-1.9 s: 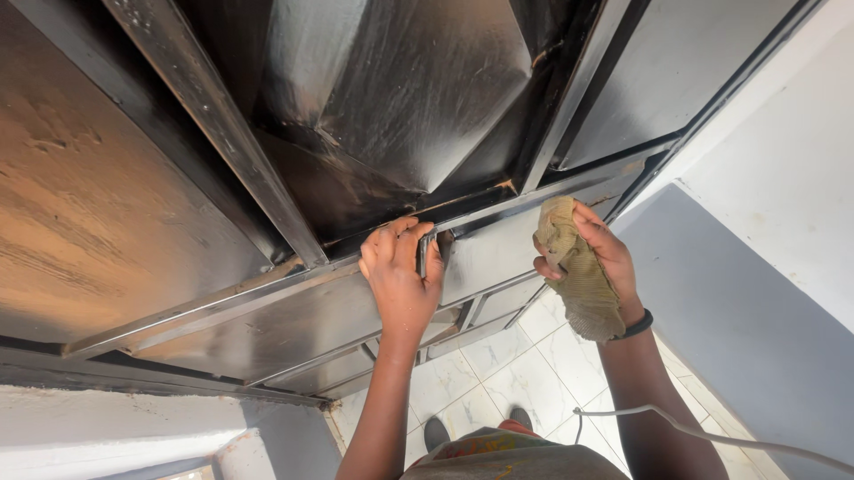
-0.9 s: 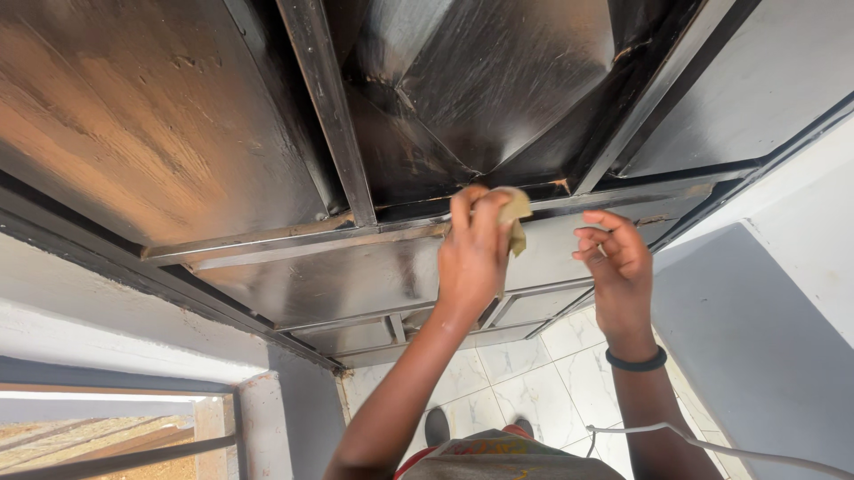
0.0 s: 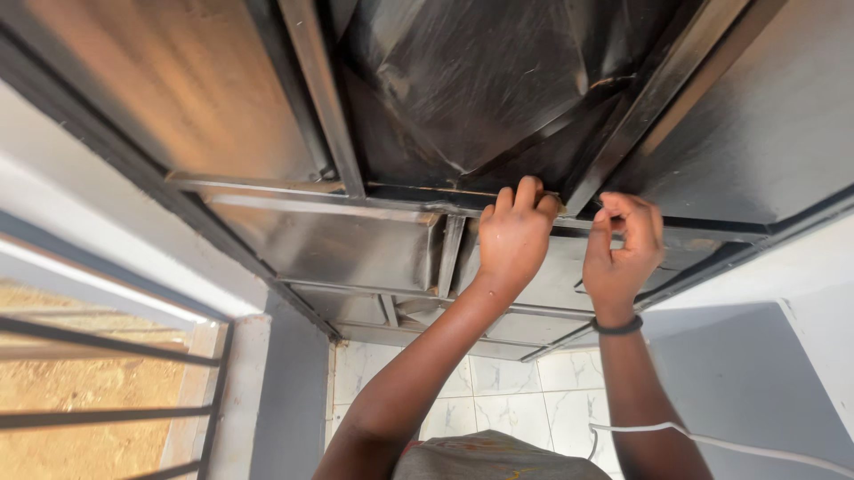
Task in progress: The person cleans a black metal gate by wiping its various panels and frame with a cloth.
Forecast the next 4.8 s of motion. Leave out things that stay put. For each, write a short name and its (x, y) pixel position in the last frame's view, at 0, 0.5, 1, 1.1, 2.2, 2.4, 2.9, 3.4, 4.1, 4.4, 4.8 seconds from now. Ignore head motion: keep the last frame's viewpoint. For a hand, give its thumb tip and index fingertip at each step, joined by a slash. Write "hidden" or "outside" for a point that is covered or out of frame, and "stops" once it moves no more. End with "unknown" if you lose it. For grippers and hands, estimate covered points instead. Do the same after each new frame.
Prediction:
olive-green cleaning cloth: (555, 207) (575, 210) (580, 213) (581, 213) (417, 197) (503, 242) (418, 225) (394, 219) (365, 211) (355, 215) (353, 219)
left hand: (544, 213)/(548, 210) (562, 235)/(577, 216) (569, 240)/(582, 217) (567, 239)/(579, 221) (416, 221)/(422, 197) (487, 259)/(501, 230) (387, 253)/(374, 209) (352, 230)/(338, 201) (344, 229)/(336, 202) (348, 229)/(344, 203) (353, 235)/(352, 208)
right hand: (604, 212)/(604, 202) (611, 218)/(610, 210) (613, 224)/(612, 214) (612, 223)/(611, 213) (571, 219)/(569, 213) (567, 217)/(565, 214) (409, 219)/(410, 191) (373, 227)/(359, 202) (381, 224)/(349, 191) (371, 224)/(350, 202) (368, 219)/(358, 205)

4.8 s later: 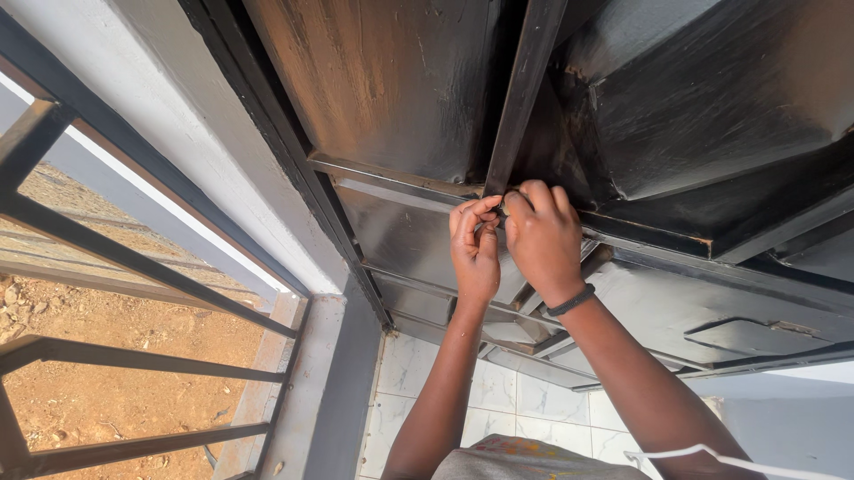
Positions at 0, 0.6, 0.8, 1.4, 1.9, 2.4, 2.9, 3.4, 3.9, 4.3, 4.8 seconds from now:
olive-green cleaning cloth: (500, 212) (557, 199) (598, 207) (663, 291) (655, 286) (590, 248) (603, 261) (608, 249) (612, 237) (632, 253) (661, 276)
left hand: (490, 227)/(500, 200) (552, 242)/(564, 207) (590, 256)/(608, 216) (643, 263)/(674, 221) (655, 252)/(657, 243) (670, 223)/(688, 209) (681, 232)/(690, 220) (689, 229)/(701, 214) (685, 227)/(686, 229) (684, 231)/(691, 213) (683, 236)/(698, 225)
right hand: (516, 213)/(510, 198) (556, 230)/(562, 208) (601, 245)/(607, 213) (663, 271)/(678, 241) (664, 278)/(667, 260) (745, 235)/(758, 222) (744, 235)/(751, 230) (744, 240)/(758, 234) (742, 236)/(752, 232) (740, 238)/(752, 237) (743, 242)/(754, 239)

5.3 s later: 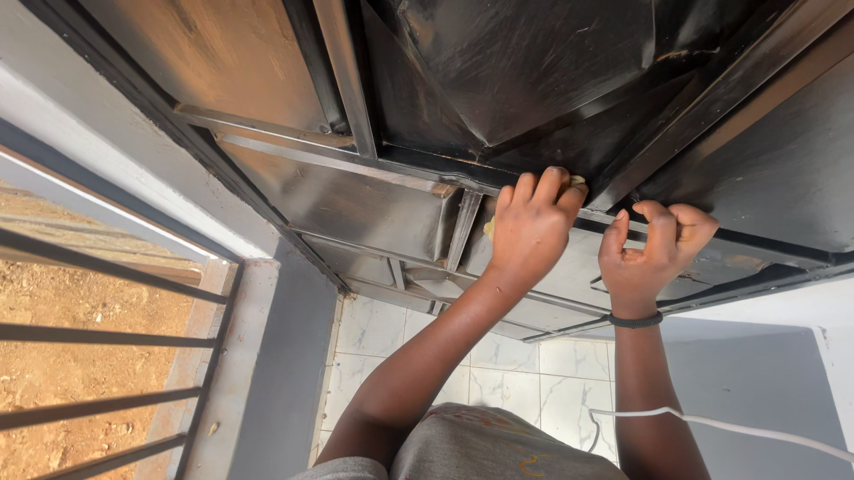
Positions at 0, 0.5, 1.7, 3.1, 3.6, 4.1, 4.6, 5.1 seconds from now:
olive-green cleaning cloth: (534, 207) (573, 191) (539, 213) (543, 288) (521, 264) (445, 261) (265, 205) (295, 153)
left hand: (565, 204)/(575, 190) (576, 203)/(569, 187) (571, 205)/(590, 185) (553, 250)/(563, 246) (504, 228)/(509, 215) (414, 266)/(415, 240) (228, 217)/(244, 172) (309, 148)/(298, 138)
right hand: (625, 212)/(636, 215) (621, 214)/(634, 213) (613, 216)/(624, 205) (613, 227)/(629, 217) (529, 265)/(520, 239) (454, 277)/(444, 249) (320, 194)/(322, 178) (305, 178)/(307, 173)

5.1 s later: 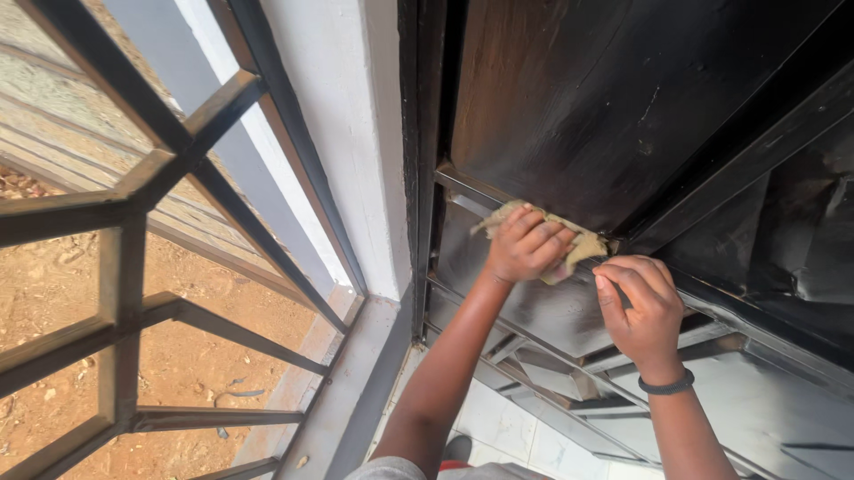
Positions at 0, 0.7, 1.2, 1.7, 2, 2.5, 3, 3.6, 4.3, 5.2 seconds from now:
olive-green cleaning cloth: (554, 240) (572, 253) (569, 242) (564, 246) (587, 259) (598, 256) (583, 255) (464, 195) (451, 188) (451, 160)
left hand: (567, 239)/(567, 229) (590, 274)/(593, 253) (567, 262)/(582, 235) (588, 265)/(602, 238) (577, 275)/(597, 254) (610, 278)/(602, 246) (578, 266)/(597, 242) (452, 210)/(460, 181) (445, 203)/(445, 174) (475, 195)/(448, 156)
right hand: (596, 272)/(596, 268) (604, 267)/(604, 264) (636, 253)/(628, 260) (622, 253)/(624, 247) (628, 254)/(622, 253) (633, 263)/(628, 252) (625, 268)/(620, 259) (637, 265)/(636, 269) (635, 269)/(635, 275) (632, 259)/(633, 267)

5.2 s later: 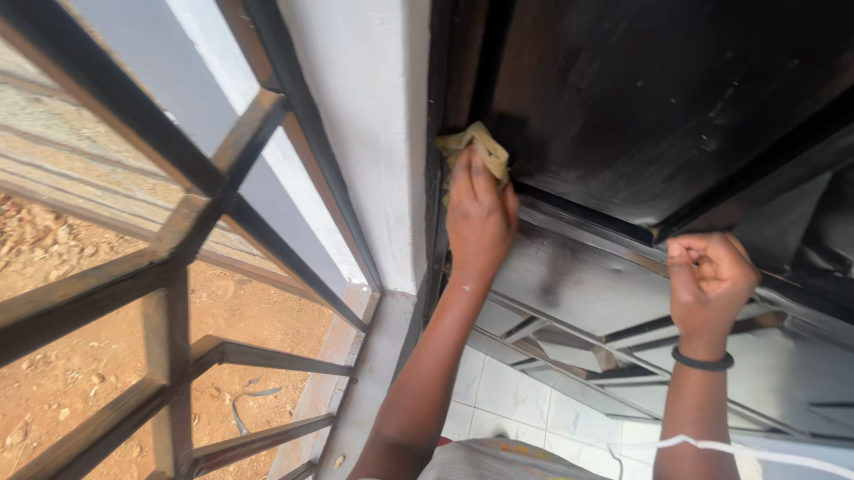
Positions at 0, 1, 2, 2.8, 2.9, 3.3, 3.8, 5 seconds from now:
olive-green cleaning cloth: (476, 153) (432, 216) (632, 252) (473, 203) (488, 262) (524, 240) (470, 199) (497, 266)
left hand: (503, 189)/(474, 151) (409, 220)/(404, 193) (616, 272)/(637, 252) (453, 226)/(448, 192) (488, 252)/(478, 234) (487, 261)/(481, 220) (474, 244)/(473, 218) (473, 231)/(478, 228)
right hand: (671, 245)/(672, 252) (665, 253)/(669, 252) (663, 258)/(674, 265) (650, 263)/(654, 269) (559, 281)/(565, 264) (527, 241)/(534, 214) (467, 219)/(476, 169) (535, 238)/(545, 234)

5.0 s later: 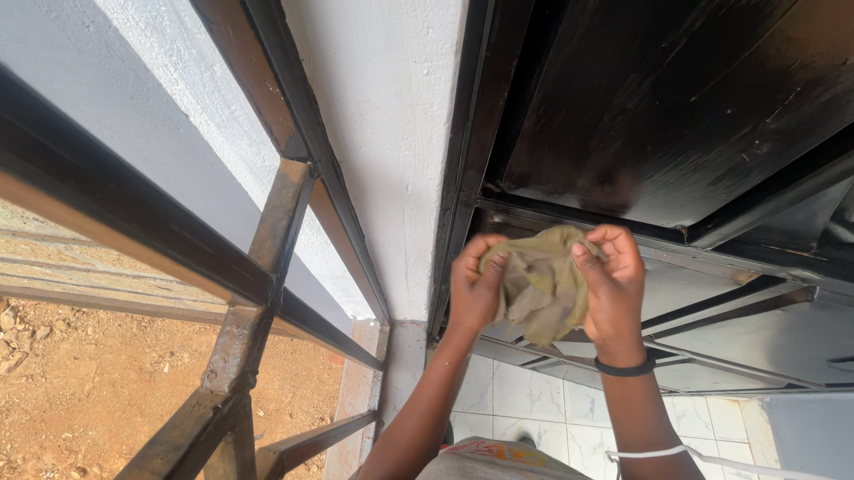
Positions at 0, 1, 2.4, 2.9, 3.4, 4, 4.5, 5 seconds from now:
olive-green cleaning cloth: (542, 280) (512, 250) (478, 230) (476, 225) (476, 215) (517, 218) (654, 248) (657, 251)
left hand: (509, 248)/(513, 243) (513, 253)/(516, 234) (479, 241)/(479, 213) (480, 238)/(476, 215) (481, 260)/(475, 214) (520, 268)/(537, 206) (635, 284)/(675, 242) (657, 304)/(672, 238)
right hand: (577, 246)/(587, 240) (516, 237)/(516, 202) (499, 248)/(497, 181) (509, 237)/(501, 181) (501, 249)/(494, 198) (541, 261)/(543, 199) (634, 281)/(665, 237) (653, 337)/(661, 315)

